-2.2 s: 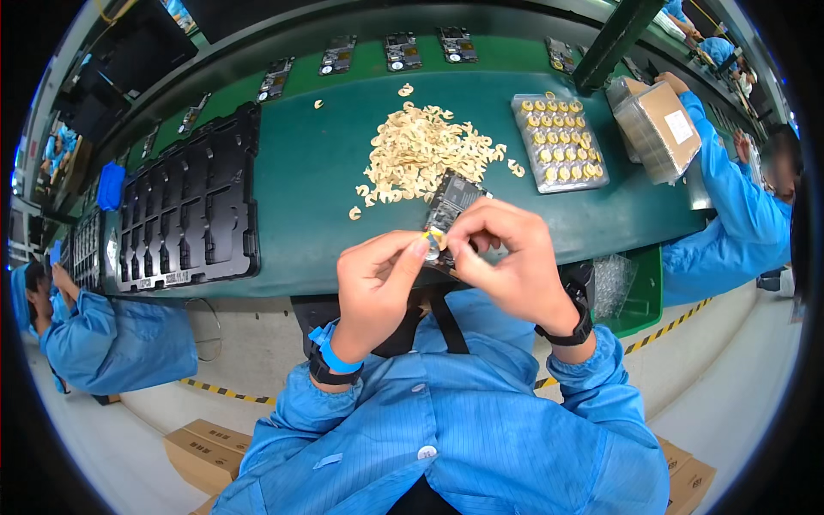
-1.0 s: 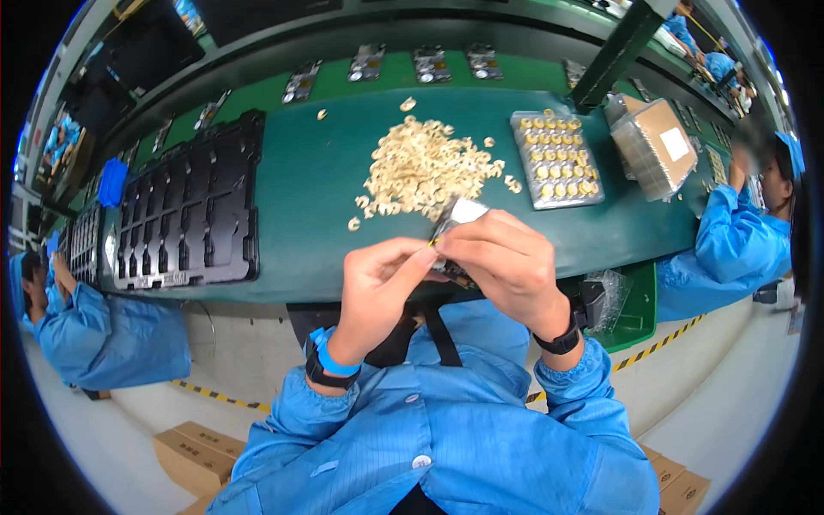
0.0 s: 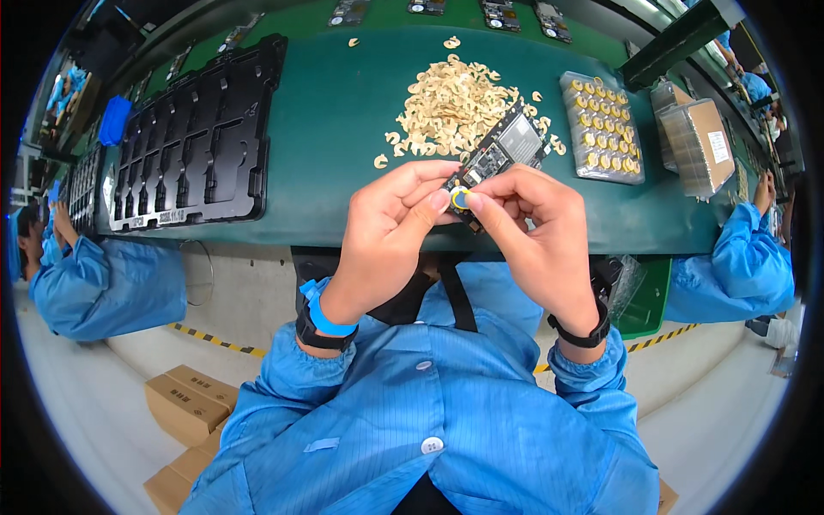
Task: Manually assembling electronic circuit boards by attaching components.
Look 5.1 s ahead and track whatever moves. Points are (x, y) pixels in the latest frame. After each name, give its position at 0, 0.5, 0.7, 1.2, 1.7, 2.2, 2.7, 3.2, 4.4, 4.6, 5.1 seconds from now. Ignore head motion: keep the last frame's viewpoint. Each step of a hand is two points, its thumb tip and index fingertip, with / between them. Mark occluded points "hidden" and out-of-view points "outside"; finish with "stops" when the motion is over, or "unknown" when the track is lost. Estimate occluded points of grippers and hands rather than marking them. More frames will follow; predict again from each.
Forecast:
black circuit board: (500, 161) (496, 161) (498, 161) (499, 162) (486, 148) (477, 124) (571, 6) outside (481, 111) (478, 110) (470, 108)
small yellow ring: (461, 198) (460, 202) (460, 204) (460, 202) (452, 195) (442, 179) (568, 28) (541, 55) (459, 208) (455, 206) (451, 200)
left hand: (445, 193)/(457, 165) (447, 197)/(456, 169) (452, 202)/(460, 171) (453, 197)/(458, 168) (443, 193)/(446, 164) (438, 175)/(434, 150) (420, 192)/(423, 177) (413, 196)/(420, 184) (440, 214)/(451, 179) (432, 212)/(443, 178) (432, 203)/(440, 172)
right hand: (477, 201)/(482, 200) (475, 202)/(483, 205) (474, 206)/(483, 209) (470, 204)/(481, 206) (466, 202)/(473, 195) (472, 169)/(477, 170) (579, 13)/(577, 21) (538, 33)/(541, 5) (467, 190)/(478, 124) (464, 189)/(475, 124) (459, 186)/(470, 124)

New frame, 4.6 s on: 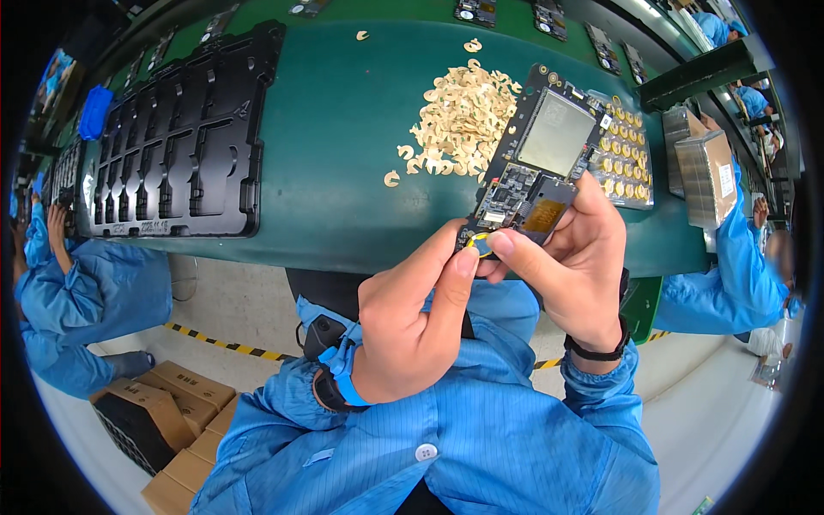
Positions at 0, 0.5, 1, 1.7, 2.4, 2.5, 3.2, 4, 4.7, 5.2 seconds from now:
black circuit board: (537, 162) (527, 157) (449, 108) (510, 3) stops
black circuit board: (475, 10) (475, 10) (475, 10) (521, 14) (526, 178) (502, 178) (569, 231) (543, 254) (515, 231) (528, 248)
small yellow ring: (480, 243) (475, 236) (430, 179) (470, 16) stops
small yellow ring: hidden hidden hidden hidden hidden hidden (525, 255) (500, 266) (466, 226) (491, 231)
left hand: (458, 253)/(470, 213) (458, 243)/(467, 206) (421, 189)/(426, 166) (409, 202)/(413, 189) (460, 218)/(460, 192) (446, 215)/(433, 167) (489, 259)/(493, 253) (490, 264)/(490, 261) (459, 228)/(469, 223) (475, 235)/(489, 234)
right hand: (498, 235)/(513, 159) (490, 229)/(505, 157) (469, 159)/(468, 121) (518, 13)/(538, 12) (617, 187)/(628, 180) (632, 194)/(641, 189) (542, 254)/(531, 244) (512, 282)/(512, 279) (552, 183)/(551, 191) (513, 243)/(519, 234)

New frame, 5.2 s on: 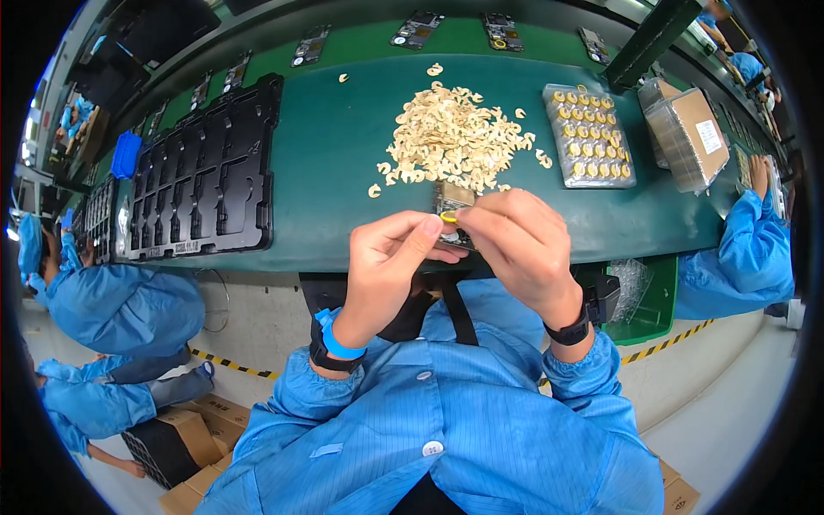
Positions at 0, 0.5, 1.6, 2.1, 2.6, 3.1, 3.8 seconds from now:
black circuit board: (453, 212) (456, 186) (474, 182) (477, 180) (470, 181) (464, 180) (462, 180)
small yellow ring: (449, 218) (450, 225) (440, 236) (434, 229) stops
left hand: (435, 223)/(453, 223) (439, 233)/(453, 217) (436, 236)/(440, 200) (430, 228)/(434, 195) (421, 224)/(427, 195) stops
right hand: (472, 226)/(470, 215) (465, 227)/(467, 220) (454, 235)/(465, 234) (449, 240)/(457, 238) (452, 246)/(444, 229) stops

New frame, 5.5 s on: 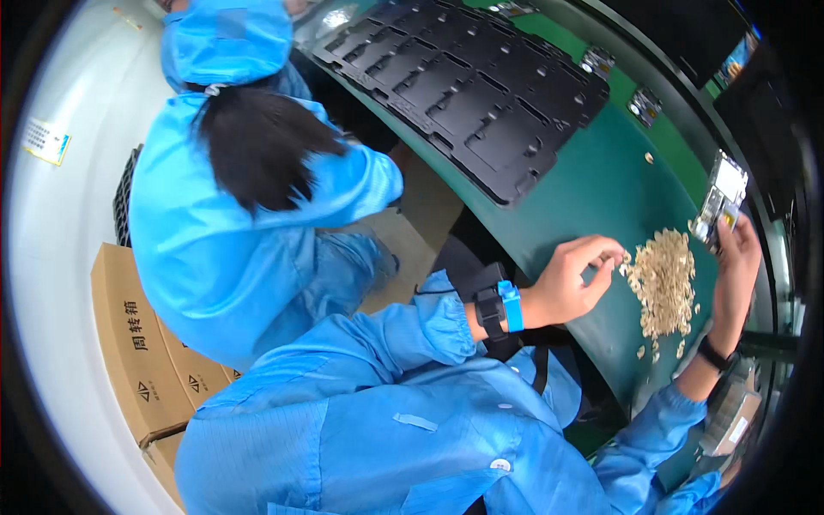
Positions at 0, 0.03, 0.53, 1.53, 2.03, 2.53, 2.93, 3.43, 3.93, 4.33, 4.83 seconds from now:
black circuit board: (720, 200) (718, 212) (667, 348) (598, 254) (609, 272) (604, 267) (613, 293) (602, 300) (605, 299) (614, 288) (600, 276)
left hand: (611, 271)/(620, 262) (615, 273)/(624, 259) (610, 360)/(625, 347) (560, 269)/(576, 226) (562, 284)/(582, 251) (558, 284)/(575, 254) (574, 302)/(597, 282) (583, 301)/(607, 285) (565, 302)/(588, 284) (558, 297)/(577, 279) (555, 287)/(571, 269)
right hand: (720, 218)/(717, 209) (716, 236)/(715, 224) (634, 355)/(654, 339) (696, 362)/(701, 359) (700, 347)/(704, 344) (716, 322)/(719, 315) (693, 373)/(697, 372) (684, 381)/(689, 377) (686, 392)/(693, 386) (682, 393)/(690, 388) (675, 388)/(682, 387)

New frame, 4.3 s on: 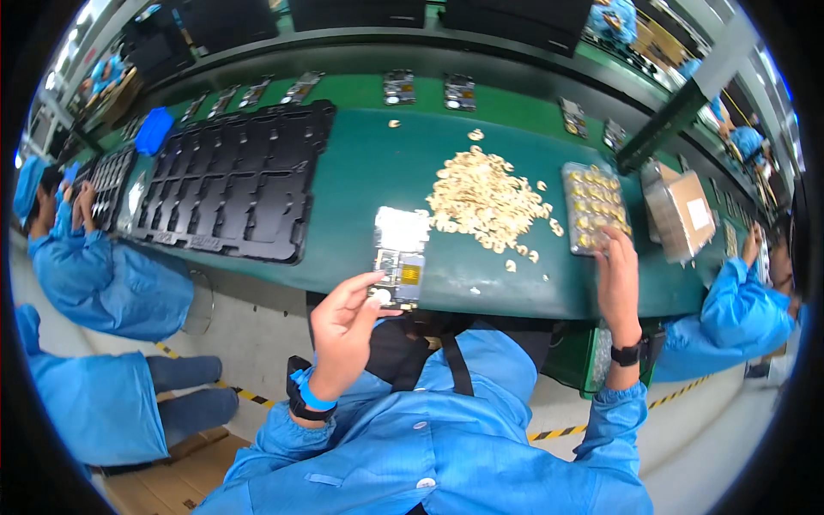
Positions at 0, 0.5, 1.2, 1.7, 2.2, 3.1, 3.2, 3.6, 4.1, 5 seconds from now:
black circuit board: (399, 259) (390, 256) (412, 257) (465, 244) (429, 243) (397, 237) (398, 235) (412, 246) (429, 249) (420, 242)
small yellow ring: hidden hidden (633, 221) (488, 278) (435, 295) (428, 268) (428, 267) (431, 274) (423, 288) (431, 282)
left hand: (375, 300)/(380, 273) (366, 295)/(369, 271) (385, 299)/(395, 288) (446, 295)/(456, 284) (422, 296)/(425, 289) (424, 284)/(420, 281) (424, 284)/(420, 281) (423, 293)/(423, 288) (411, 296)/(414, 292) (420, 312)/(425, 280)
right hand: (600, 254)/(602, 243) (588, 258)/(593, 251) (634, 224)/(635, 221) (500, 278)/(496, 266) (452, 302)/(448, 292) (441, 271)/(444, 273) (440, 270)/(443, 273) (446, 277)/(447, 279) (428, 300)/(431, 295) (431, 303)/(442, 295)

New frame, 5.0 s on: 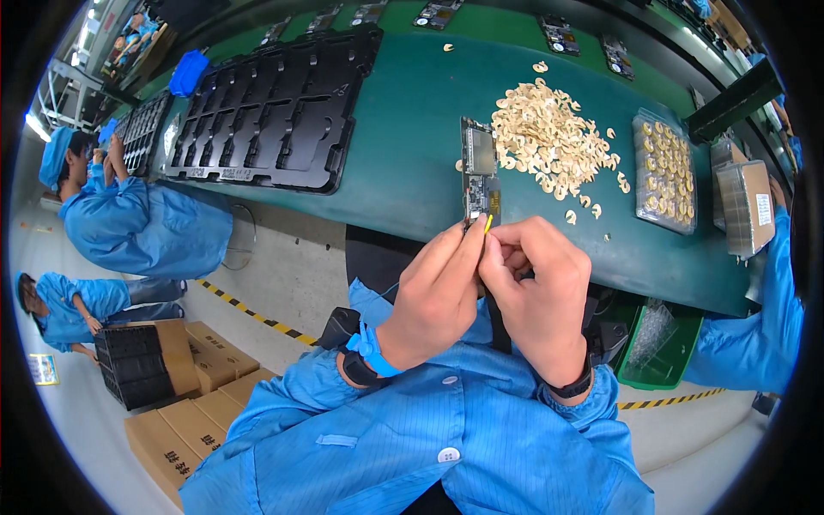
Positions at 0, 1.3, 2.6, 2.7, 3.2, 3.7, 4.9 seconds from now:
black circuit board: (480, 174) (488, 217) (446, 178) (423, 169) (434, 174) (470, 192) (463, 166)
small yellow ring: (488, 223) (472, 241) (450, 198) (424, 206) (472, 200) (435, 218) (434, 218)
left hand: (470, 256)/(481, 219) (459, 245)/(467, 239) (453, 210)/(462, 209) (416, 213)/(428, 207) (410, 217)/(407, 177) (414, 216)/(430, 191) (426, 226)/(428, 185)
right hand: (485, 247)/(498, 240) (514, 252)/(511, 249) (488, 210)/(476, 194) (459, 215)/(454, 188) (484, 208)/(483, 201) (452, 217)/(455, 213) (445, 223)/(453, 219)

